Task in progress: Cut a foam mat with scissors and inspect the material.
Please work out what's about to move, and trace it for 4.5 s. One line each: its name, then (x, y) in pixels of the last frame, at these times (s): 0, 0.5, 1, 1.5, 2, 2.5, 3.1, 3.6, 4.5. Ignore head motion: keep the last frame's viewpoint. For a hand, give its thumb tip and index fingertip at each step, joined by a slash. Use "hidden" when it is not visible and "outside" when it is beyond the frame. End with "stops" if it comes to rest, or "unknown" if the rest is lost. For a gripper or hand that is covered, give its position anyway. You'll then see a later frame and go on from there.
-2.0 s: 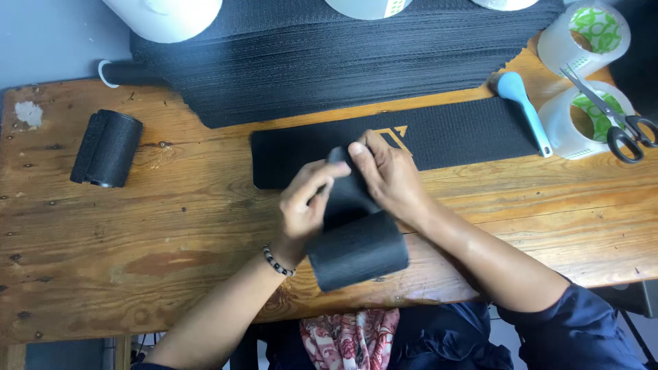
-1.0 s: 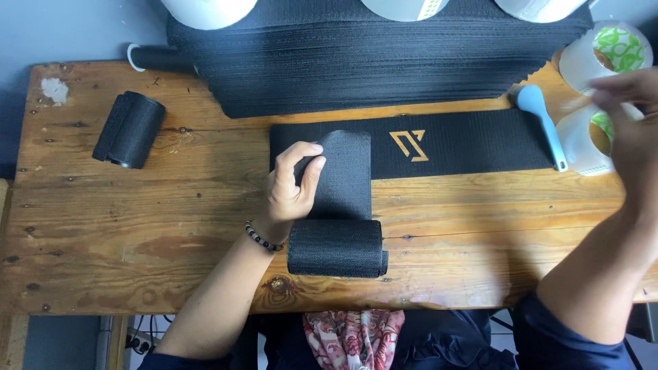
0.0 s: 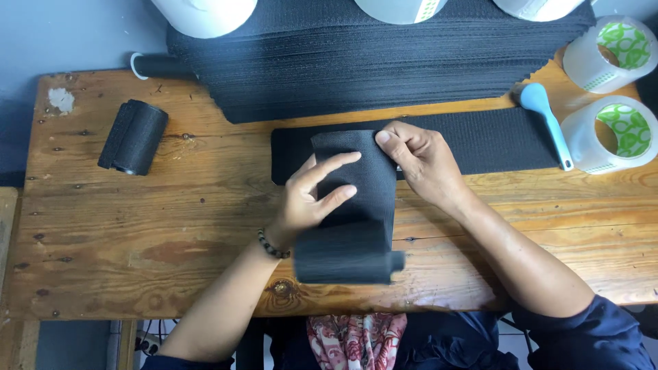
plain black curled foam strip: (353, 214) (325, 197) (329, 206) (335, 207) (362, 232) (361, 232) (350, 213) (343, 216) (345, 221)
black-handled scissors: (405, 161) (401, 164) (409, 163) (429, 110) (425, 129) (424, 129) (410, 137) (378, 175) (376, 175)
left hand: (354, 187)/(355, 156) (329, 171)/(318, 137) (331, 178)/(311, 128) (335, 178)/(311, 128) (366, 206)/(360, 164) (359, 196)/(361, 168) (334, 180)/(332, 144) (325, 178)/(314, 137) (328, 185)/(321, 146)
right hand: (380, 134)/(389, 162) (440, 179)/(442, 154) (431, 172)/(424, 147) (434, 145)/(427, 151) (393, 164)/(397, 162) (393, 165)/(398, 166) (387, 170)/(391, 177) (374, 228)/(391, 201) (374, 225)/(394, 198)

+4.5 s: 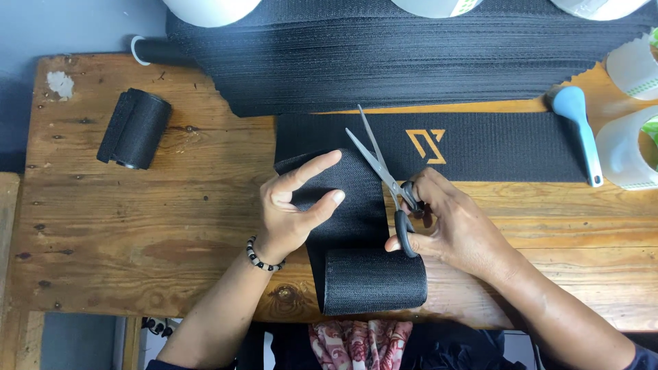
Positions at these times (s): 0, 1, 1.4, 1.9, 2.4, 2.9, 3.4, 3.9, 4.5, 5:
plain black curled foam strip: (357, 238) (359, 238) (359, 239) (358, 229) (368, 237) (373, 243) (422, 311) (369, 250) (363, 229) (341, 233)
black-handled scissors: (392, 185) (394, 182) (394, 181) (413, 168) (435, 154) (433, 156) (414, 160) (420, 170) (419, 170) (390, 197)
left hand: (340, 196)/(334, 155) (341, 196)/(338, 158) (340, 196)/(336, 158) (340, 193)/(338, 157) (356, 198)/(361, 169) (363, 206)/(371, 173) (360, 236)/(387, 188) (350, 200)/(345, 201) (367, 206)/(376, 191) (333, 182)/(338, 169)
right hand: (387, 241)/(410, 212) (389, 234)/(412, 210) (391, 231)/(416, 208) (405, 212)/(421, 203) (410, 198)/(419, 189) (408, 187)/(413, 182) (390, 198)/(393, 196) (379, 209)/(376, 204) (380, 218)/(387, 210) (389, 253)/(403, 224)

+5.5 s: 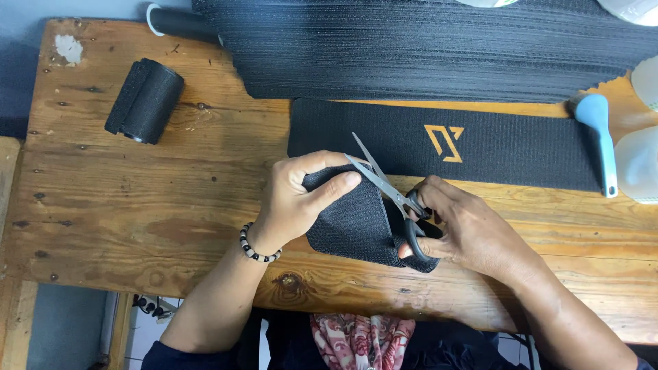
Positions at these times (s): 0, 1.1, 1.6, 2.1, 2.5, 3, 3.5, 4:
left hand: (356, 174)/(359, 167) (360, 178)/(362, 171) (362, 181)/(366, 174) stops
right hand: (399, 252)/(416, 216) (407, 246)/(422, 214) (410, 246)/(425, 213) (408, 246)/(423, 215) (404, 247)/(421, 211) (407, 245)/(423, 211) (407, 245)/(426, 212) (412, 234)/(425, 211)

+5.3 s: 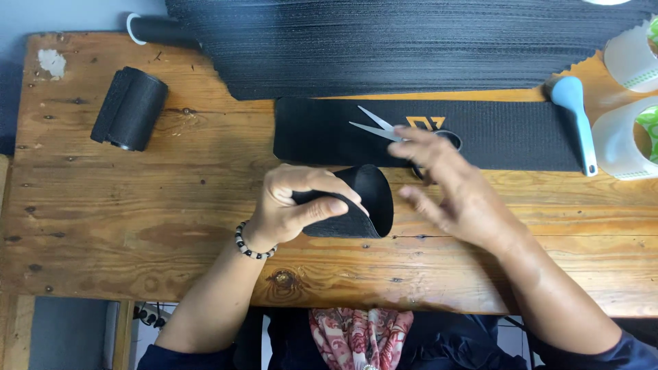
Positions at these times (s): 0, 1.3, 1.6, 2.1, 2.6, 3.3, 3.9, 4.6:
plain black curled foam strip: (355, 211) (390, 213) (356, 202) (348, 223) (361, 230) (357, 240) (341, 229) (336, 232)
left hand: (346, 204)/(353, 200) (365, 182)/(341, 147) (330, 152)/(290, 103) (351, 173)/(351, 128) (369, 179)/(350, 135) (363, 172)/(353, 172) (340, 155)/(330, 161) (331, 156)/(321, 165)
right hand: (402, 192)/(394, 148) (400, 188)/(409, 175) (381, 197)/(391, 188) (394, 189)/(403, 174) (401, 187)/(411, 157) (388, 196)/(402, 165) (425, 165)/(437, 139) (432, 172)/(437, 154)

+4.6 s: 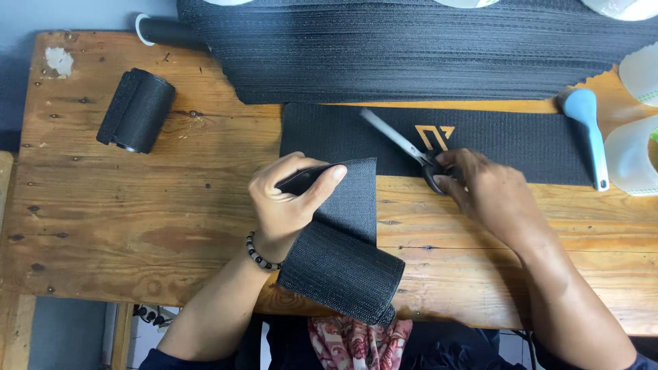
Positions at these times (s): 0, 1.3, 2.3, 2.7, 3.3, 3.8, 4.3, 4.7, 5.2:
plain black curled foam strip: (342, 245) (340, 250) (331, 220) (312, 214) (345, 224) (387, 192) (390, 192) (453, 210) (505, 153)
black-handled scissors: (419, 156) (391, 195) (608, 184) (605, 214) (625, 225) stops
light blue brush: (589, 132) (589, 132) (589, 132) (589, 132) (617, 117) (606, 110) stops
left hand: (339, 167)/(329, 175) (345, 173)/(335, 174) (328, 149)/(325, 152) (309, 145)/(308, 143) (351, 173)/(349, 161) (354, 232)/(354, 184) (304, 218)/(318, 185) (405, 240)/(399, 143) (330, 206)/(353, 161)
right hand: (440, 182)/(445, 164) (390, 241)/(410, 209) (626, 208)/(642, 186) (539, 193)/(543, 155) (402, 166)/(382, 148) (476, 127)/(482, 128) (466, 147)/(464, 145) (399, 181)/(408, 185) (491, 154)/(447, 146)

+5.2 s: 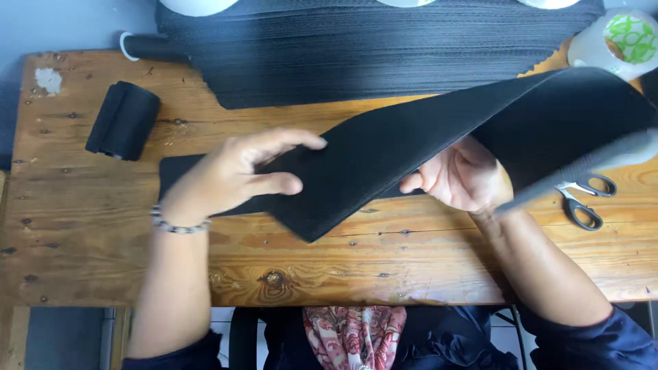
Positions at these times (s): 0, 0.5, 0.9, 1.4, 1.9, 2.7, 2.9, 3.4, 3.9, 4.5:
plain black curled foam strip: (452, 128) (378, 130) (364, 142) (370, 243) (368, 290) (355, 287) (357, 273) (361, 235) (369, 221) (410, 190)
black strip with logo and white backing: (308, 180) (308, 180) (308, 180) (308, 180) (372, 150) (362, 151) (370, 166) stops
left hand: (300, 187)/(319, 146) (294, 174)/(309, 153) (291, 162)/(299, 134) (290, 192)/(270, 192) (393, 258)/(380, 269) (368, 277)/(369, 273) (363, 250)/(367, 248) (331, 194)/(329, 198) (280, 183)/(294, 147) (338, 196)/(355, 157)
right hand: (445, 133)/(407, 130) (463, 122)/(428, 122) (493, 141)/(462, 112) (491, 202)/(486, 192) (400, 176)/(404, 138) (392, 181)/(380, 168) (388, 208)/(371, 212) (422, 233)/(407, 218) (470, 199)/(455, 179) (452, 164)/(444, 150)

